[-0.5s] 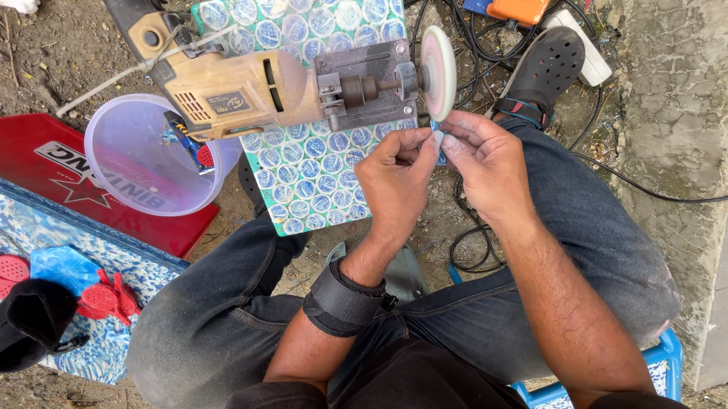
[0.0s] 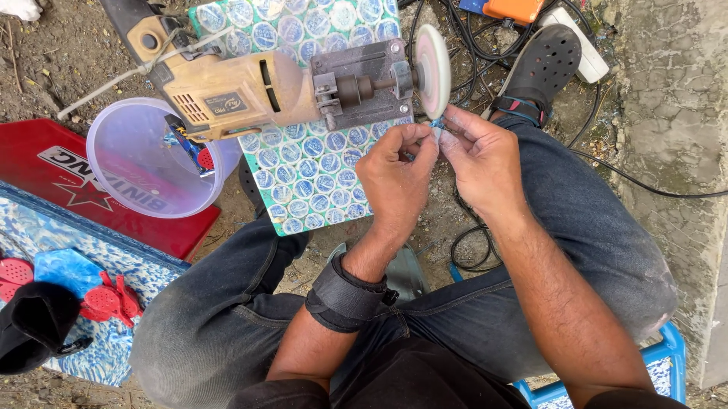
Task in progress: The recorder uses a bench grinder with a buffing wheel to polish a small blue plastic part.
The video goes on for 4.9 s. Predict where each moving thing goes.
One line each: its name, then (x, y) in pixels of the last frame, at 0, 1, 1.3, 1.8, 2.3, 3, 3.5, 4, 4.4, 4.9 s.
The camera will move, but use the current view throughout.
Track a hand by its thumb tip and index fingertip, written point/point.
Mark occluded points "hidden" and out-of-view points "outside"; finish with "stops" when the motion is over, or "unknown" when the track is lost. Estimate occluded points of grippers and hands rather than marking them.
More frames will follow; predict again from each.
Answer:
small blue marbled plastic part: (437, 126) (440, 124) (442, 124) (452, 129) (289, 301) outside (387, 327) (440, 249) (441, 243) (428, 219)
left hand: (432, 134)/(423, 130) (425, 134)/(416, 129) (428, 131)/(419, 127) (428, 128)/(419, 121) (178, 244)/(133, 230) (156, 253)/(111, 235) (238, 209)/(223, 185) (436, 261)/(436, 230) (420, 254)/(417, 234) (417, 232)/(417, 216)
right hand: (440, 137)/(439, 106) (442, 137)/(443, 117) (448, 133)/(451, 118) (460, 133)/(465, 115) (300, 303)/(272, 288) outside (394, 330)/(380, 307) (451, 255)/(451, 227) (449, 246)/(453, 219) (435, 232)/(437, 208)

